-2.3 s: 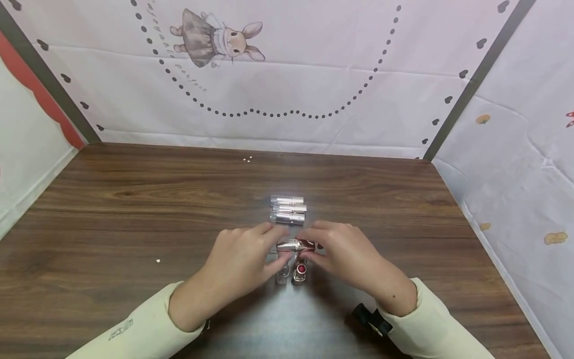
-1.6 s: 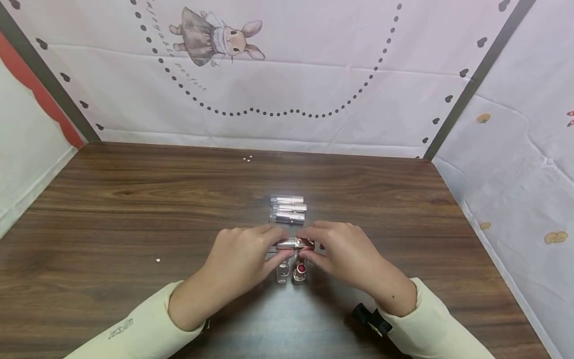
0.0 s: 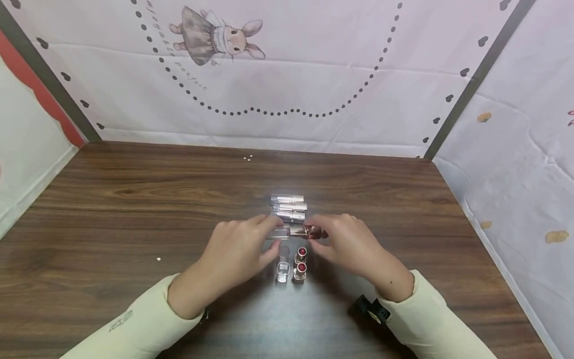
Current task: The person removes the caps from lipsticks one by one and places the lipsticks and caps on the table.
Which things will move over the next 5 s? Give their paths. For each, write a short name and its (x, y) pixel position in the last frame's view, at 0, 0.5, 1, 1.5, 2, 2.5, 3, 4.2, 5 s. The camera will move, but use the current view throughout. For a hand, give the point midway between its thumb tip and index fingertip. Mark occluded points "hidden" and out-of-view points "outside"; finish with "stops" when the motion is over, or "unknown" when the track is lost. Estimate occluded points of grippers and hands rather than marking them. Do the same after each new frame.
left hand: (268, 232) (269, 232) (269, 233) (267, 232) (264, 234) (270, 241) stops
right hand: (296, 235) (292, 238) (292, 240) (291, 244) (293, 247) (295, 250) (293, 249) (296, 232) (287, 219)

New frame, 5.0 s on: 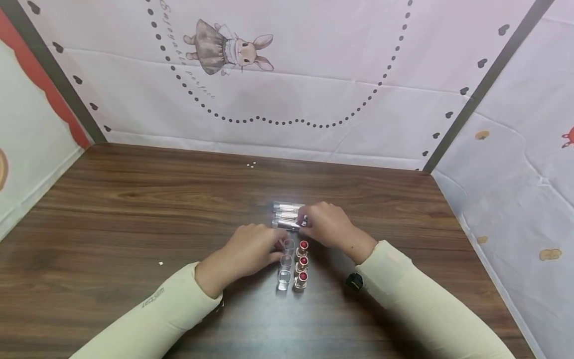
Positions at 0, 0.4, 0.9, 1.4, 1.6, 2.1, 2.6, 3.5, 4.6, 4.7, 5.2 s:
red lipstick in metallic tube: (295, 224) (296, 226) (298, 228) (300, 225) (302, 222) (303, 221) (306, 221) (305, 232) stops
clear lipstick cap: (280, 222) (280, 224) (284, 227) (285, 222) (286, 219) (286, 218) (288, 217) (290, 230) stops
left hand: (275, 250) (274, 250) (275, 250) (275, 249) (273, 249) (270, 238) (271, 215) (286, 231) stops
right hand: (290, 226) (291, 229) (292, 229) (298, 227) (299, 225) (299, 226) (302, 225) (296, 235) stops

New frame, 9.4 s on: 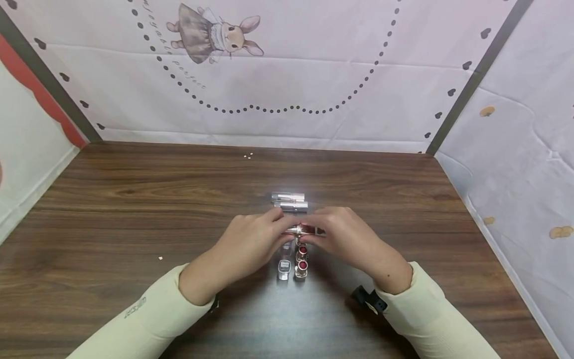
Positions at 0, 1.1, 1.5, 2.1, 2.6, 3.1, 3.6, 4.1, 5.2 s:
red lipstick in metallic tube: (303, 229) (303, 229) (304, 229) (305, 220) (306, 219) (306, 217) (307, 219) (307, 223) (304, 223)
clear lipstick cap: (289, 229) (288, 229) (288, 229) (284, 220) (282, 217) (284, 217) (280, 216) (273, 213) (287, 222)
left hand: (288, 229) (289, 229) (289, 228) (281, 221) (276, 217) (276, 216) (270, 215) (266, 215) (275, 226)
right hand: (288, 231) (288, 232) (290, 231) (294, 224) (295, 222) (296, 223) (295, 225) (294, 231) (293, 232)

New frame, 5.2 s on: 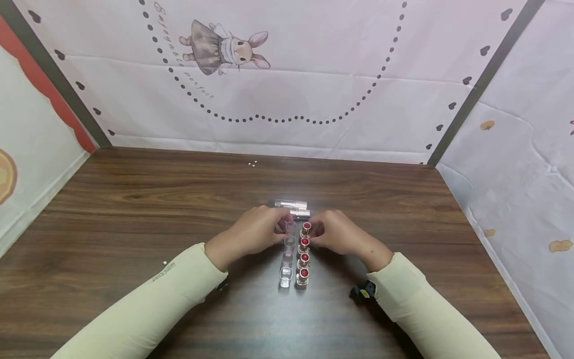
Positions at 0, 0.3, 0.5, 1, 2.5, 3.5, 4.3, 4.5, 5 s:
red lipstick in metallic tube: (300, 213) (300, 213) (300, 213) (300, 213) (300, 214) (304, 210) (301, 226) stops
clear lipstick cap: (286, 213) (286, 213) (286, 213) (286, 213) (286, 213) (284, 207) (280, 226) stops
left hand: (278, 232) (278, 232) (278, 234) (277, 236) (275, 236) (272, 207) (279, 228) (280, 229) (283, 227)
right hand: (296, 238) (295, 238) (295, 238) (300, 222) (295, 217) (301, 217) (293, 230) stops

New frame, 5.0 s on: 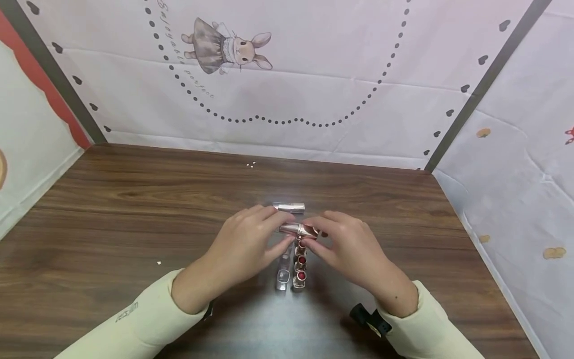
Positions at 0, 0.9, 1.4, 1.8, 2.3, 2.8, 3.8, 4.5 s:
red lipstick in metallic tube: (304, 230) (304, 232) (304, 233) (304, 232) (305, 232) (307, 229) (315, 220) (311, 220)
clear lipstick cap: (286, 228) (286, 230) (286, 232) (286, 231) (286, 231) (282, 226) (277, 213) (278, 211)
left hand: (283, 228) (282, 232) (283, 232) (282, 232) (282, 232) (279, 228) (267, 214) (272, 217)
right hand: (292, 233) (290, 235) (291, 234) (291, 235) (292, 234) (297, 232) (303, 223) (297, 223)

